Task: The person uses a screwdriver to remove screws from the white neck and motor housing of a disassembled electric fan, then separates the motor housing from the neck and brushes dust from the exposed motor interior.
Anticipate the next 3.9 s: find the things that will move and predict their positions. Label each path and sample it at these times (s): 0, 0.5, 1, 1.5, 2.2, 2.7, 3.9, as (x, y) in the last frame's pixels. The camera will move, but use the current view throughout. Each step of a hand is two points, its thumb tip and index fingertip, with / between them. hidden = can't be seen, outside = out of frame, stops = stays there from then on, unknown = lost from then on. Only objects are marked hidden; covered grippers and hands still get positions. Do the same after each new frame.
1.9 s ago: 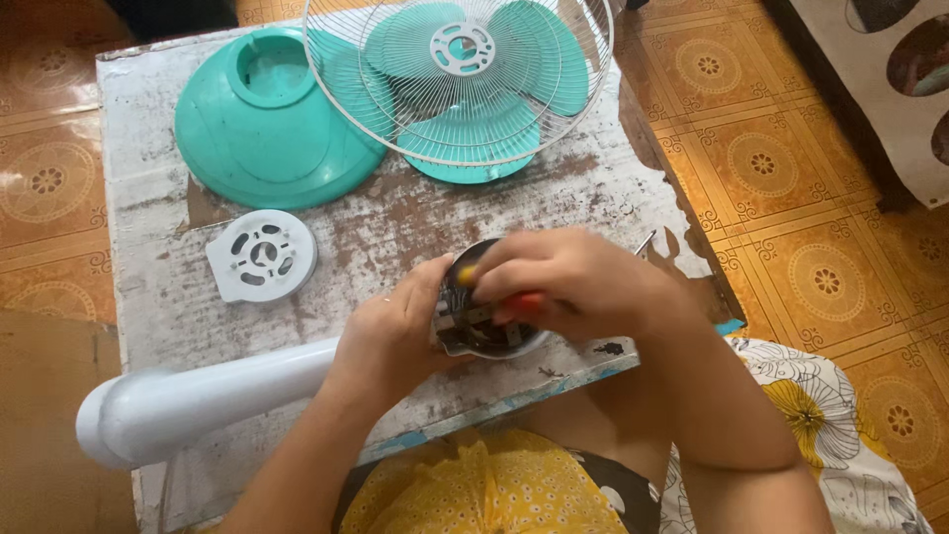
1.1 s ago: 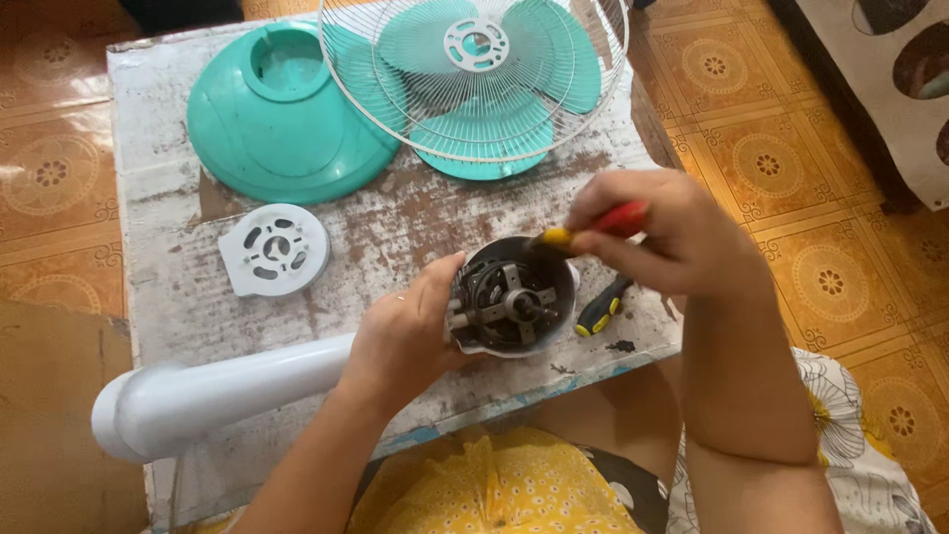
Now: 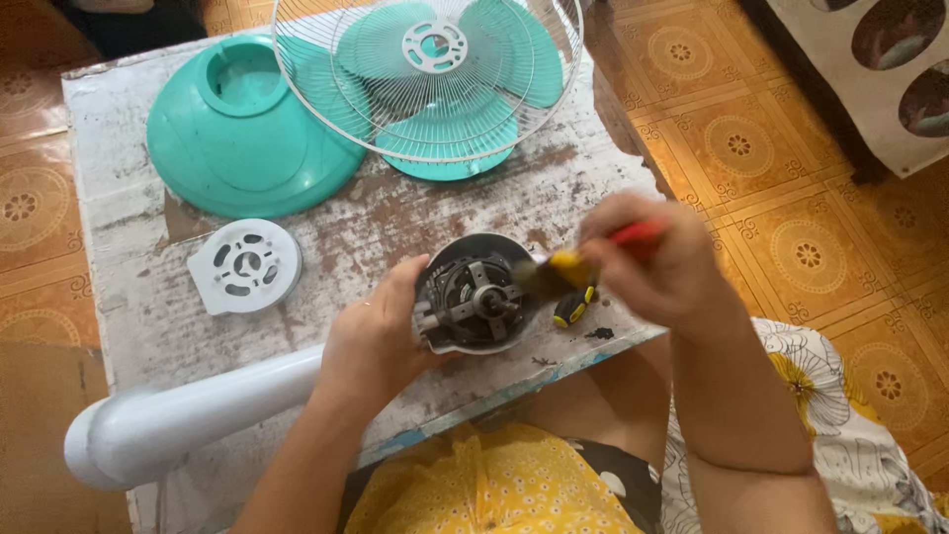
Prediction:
paintbrush with red and yellow handle: (578, 263) (538, 350) (564, 370) (481, 339) (542, 280) (583, 267) (683, 334)
white fan neck with motor housing: (294, 377) (299, 372) (310, 372) (307, 363) (306, 368) (308, 372) (311, 361)
left hand: (456, 347)/(419, 258) (455, 350)/(420, 257) (460, 357)/(432, 260) (440, 346)/(442, 279) (460, 355)/(429, 263) (462, 358)/(434, 262) (469, 357)/(426, 253)
right hand: (594, 259)/(588, 255) (571, 409)/(582, 395) (629, 422)/(614, 407) (535, 436)/(532, 435) (560, 307)/(569, 297) (562, 292)/(578, 270) (732, 362)/(715, 328)

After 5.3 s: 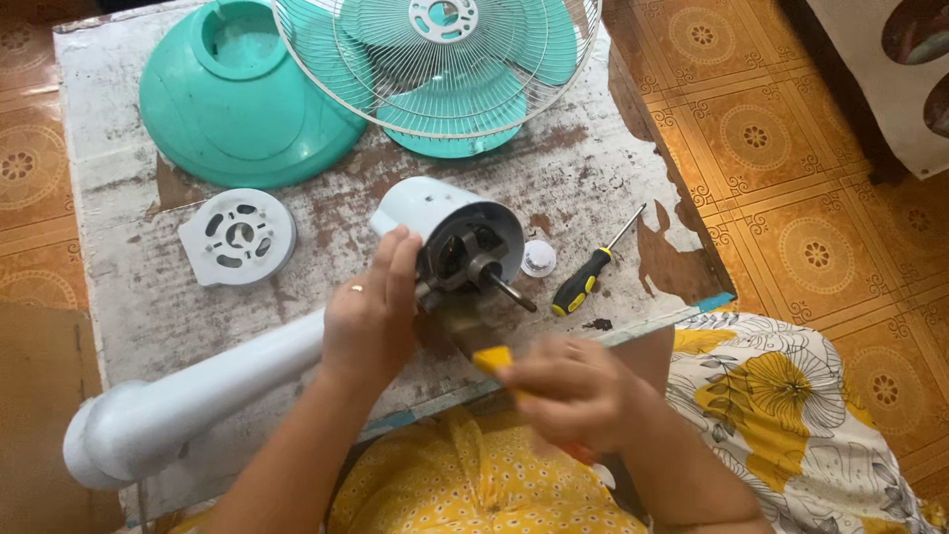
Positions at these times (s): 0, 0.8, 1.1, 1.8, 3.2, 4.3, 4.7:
paintbrush with red and yellow handle: (501, 365) (608, 281) (612, 254) (513, 333) (446, 270) (496, 223) hidden
white fan neck with motor housing: (294, 346) (281, 345) (279, 346) (278, 350) (275, 351) (276, 339) (274, 341)
left hand: (400, 288)/(405, 237) (415, 299)/(387, 224) (417, 300)/(388, 223) (413, 299)/(388, 226) (410, 302)/(388, 228) (411, 297)/(386, 211) (417, 300)/(392, 216)
right hand: (539, 450)/(534, 409) (618, 322)/(621, 301) (634, 314)/(641, 296) (525, 400)/(540, 405) (470, 300)/(478, 301) (515, 277)/(503, 256) (436, 246)/(414, 239)

